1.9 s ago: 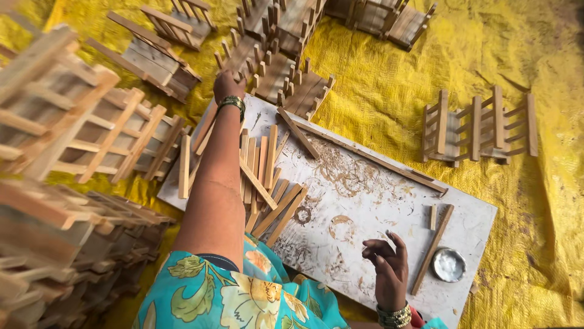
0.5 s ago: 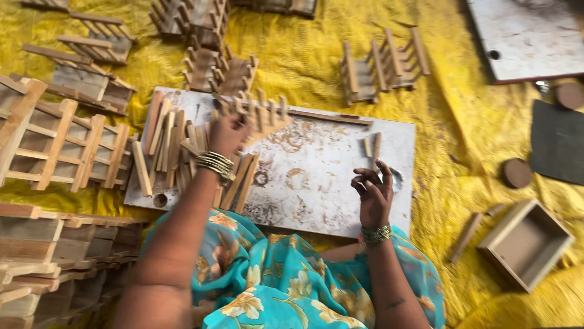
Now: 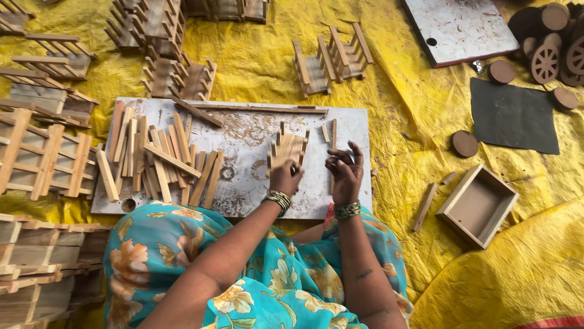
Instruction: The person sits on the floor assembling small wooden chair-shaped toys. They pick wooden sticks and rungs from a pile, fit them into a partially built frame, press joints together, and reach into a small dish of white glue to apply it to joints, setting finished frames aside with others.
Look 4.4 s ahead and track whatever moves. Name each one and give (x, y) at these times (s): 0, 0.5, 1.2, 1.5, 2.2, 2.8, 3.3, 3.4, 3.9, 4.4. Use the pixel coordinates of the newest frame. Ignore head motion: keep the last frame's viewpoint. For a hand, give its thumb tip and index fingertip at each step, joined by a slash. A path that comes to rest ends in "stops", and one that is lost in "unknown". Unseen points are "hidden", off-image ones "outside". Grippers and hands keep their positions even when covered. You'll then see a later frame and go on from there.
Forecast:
small wooden frame with upright pegs: (287, 152) (296, 160) (290, 167) stops
left hand: (304, 169)/(297, 167) (316, 186)/(309, 174) (256, 189)/(255, 186) (256, 190)/(256, 188) (258, 197)/(257, 194) (254, 195)/(253, 190) (255, 196)/(253, 190) (256, 199)/(256, 192) (260, 195)/(258, 189) (171, 155)/(145, 142)
right hand: (339, 163)/(351, 142) (334, 159)/(344, 139) (335, 144)/(341, 132) (340, 156)/(349, 138) (334, 157)/(343, 138) (337, 157)/(345, 140) (332, 160)/(343, 141) (330, 158)/(341, 140) (323, 175)/(327, 156) (316, 170)/(319, 152)

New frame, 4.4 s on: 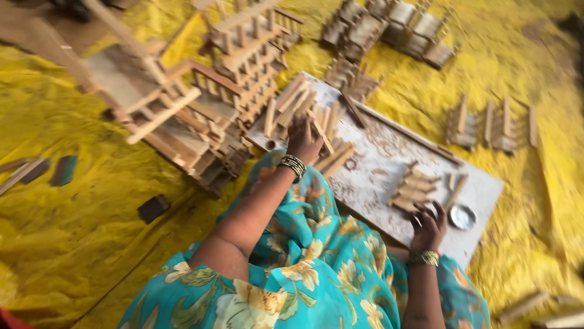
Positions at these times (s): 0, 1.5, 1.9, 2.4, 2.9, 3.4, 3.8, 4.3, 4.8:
small wooden frame with upright pegs: (413, 189) (413, 189) (413, 189) (413, 189) (413, 189) (405, 194) (390, 202) (384, 204) (384, 204)
light wooden stick: (339, 162) (359, 168) (356, 175) (349, 159) (348, 155) (381, 179) (371, 181) (344, 162) (352, 166)
light wooden stick: (332, 157) (353, 166) (352, 170) (344, 155) stops
left hand: (323, 131)/(312, 112) (352, 185)/(342, 174) (357, 183)/(340, 171) (342, 175)/(338, 154) (339, 162)/(331, 153) (380, 183)/(381, 184) (370, 185)/(368, 186) (337, 168)/(341, 171) (344, 172)/(347, 174)
right hand: (426, 211)/(436, 197) (428, 214)/(446, 203) (432, 217)/(450, 206) (446, 219)/(464, 212) (432, 214)/(447, 204) (422, 205)/(430, 204) (411, 208)/(416, 207) (485, 244)/(493, 228) (449, 236)/(469, 227)

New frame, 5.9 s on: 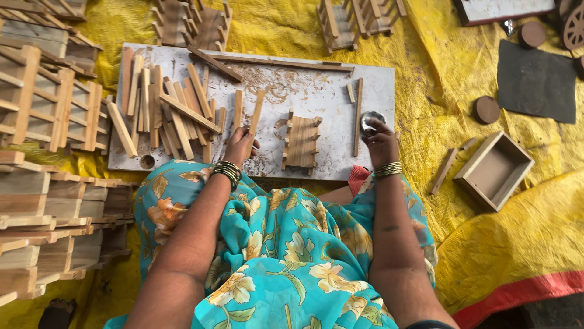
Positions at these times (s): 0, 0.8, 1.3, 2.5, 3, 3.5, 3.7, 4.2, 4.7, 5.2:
light wooden stick: (255, 122) (267, 118) stops
right hand: (367, 132)/(366, 110) (313, 119)/(287, 108) (312, 121)/(288, 107) (318, 120)/(298, 105) (312, 133)/(290, 124) (311, 130)/(295, 128) (313, 131)/(297, 127) (315, 133)/(290, 121) (309, 137)/(285, 125) (309, 137)/(288, 133)

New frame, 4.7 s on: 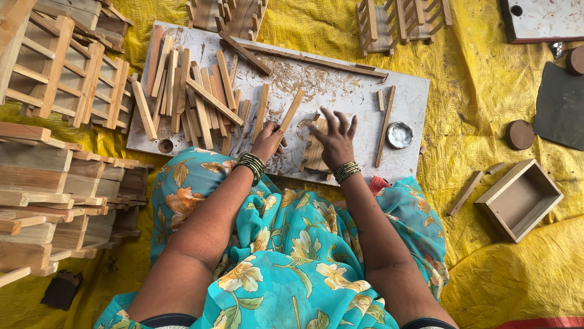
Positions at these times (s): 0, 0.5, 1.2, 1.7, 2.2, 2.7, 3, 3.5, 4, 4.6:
light wooden stick: (289, 114) (289, 114) (284, 115) (284, 116) (283, 112) (284, 110) (287, 110) (285, 110) (281, 110) (275, 110)
left hand: (283, 127)/(285, 129) (282, 126)/(285, 128) (278, 127)/(282, 126) (277, 129)/(281, 126) (277, 127)/(281, 126) (276, 127)/(280, 125) (278, 125)/(282, 124) (276, 126)/(281, 125) (275, 125)/(278, 121) (272, 122)/(275, 122)
right hand: (331, 141)/(307, 127) (330, 141)/(310, 135) (398, 147)/(410, 127) (377, 140)/(398, 124) (411, 137)/(417, 114) (336, 152)/(312, 141) (332, 150)/(310, 141) (332, 151)/(308, 138) (328, 152)/(309, 142) (327, 149)/(310, 142)

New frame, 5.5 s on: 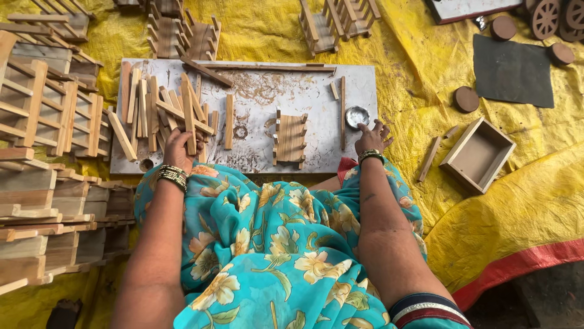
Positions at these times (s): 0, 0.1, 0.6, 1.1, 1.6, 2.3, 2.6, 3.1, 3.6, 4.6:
light wooden stick: (189, 117) (190, 117) (198, 117) (210, 116) (210, 116) (208, 115) (206, 114) (208, 114) (208, 113) (217, 107)
left hand: (191, 127)/(193, 127) (193, 126)/(195, 126) (200, 124)/(202, 124) (213, 125)/(215, 122) (212, 126)/(215, 124) (210, 126)/(213, 124) (209, 126)/(212, 124) (211, 125)/(213, 123) (210, 125)/(212, 122) (224, 124)/(220, 118)
right hand: (364, 140)/(354, 121) (363, 140)/(352, 126) (366, 134)/(367, 108) (302, 156)/(277, 141) (294, 153)/(271, 141) (281, 155)/(266, 139) (283, 153)/(272, 140) (292, 154)/(271, 136) (290, 154)/(272, 137) (336, 130)/(326, 109)

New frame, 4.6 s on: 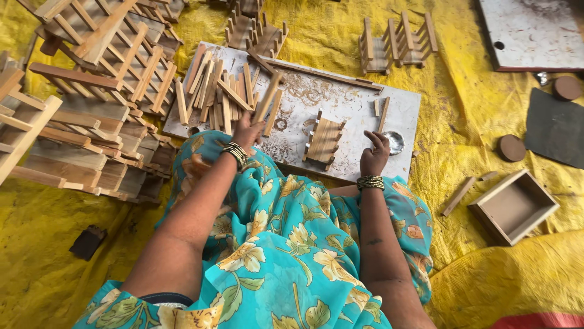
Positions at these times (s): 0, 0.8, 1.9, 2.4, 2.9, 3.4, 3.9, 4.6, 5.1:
light wooden stick: (266, 100) (286, 102) (306, 125) stops
left hand: (269, 116)/(266, 110) (285, 123)/(290, 117) (304, 147)/(299, 135) stops
right hand: (370, 147)/(365, 125) (363, 138)/(362, 118) (359, 142)/(357, 124) stops

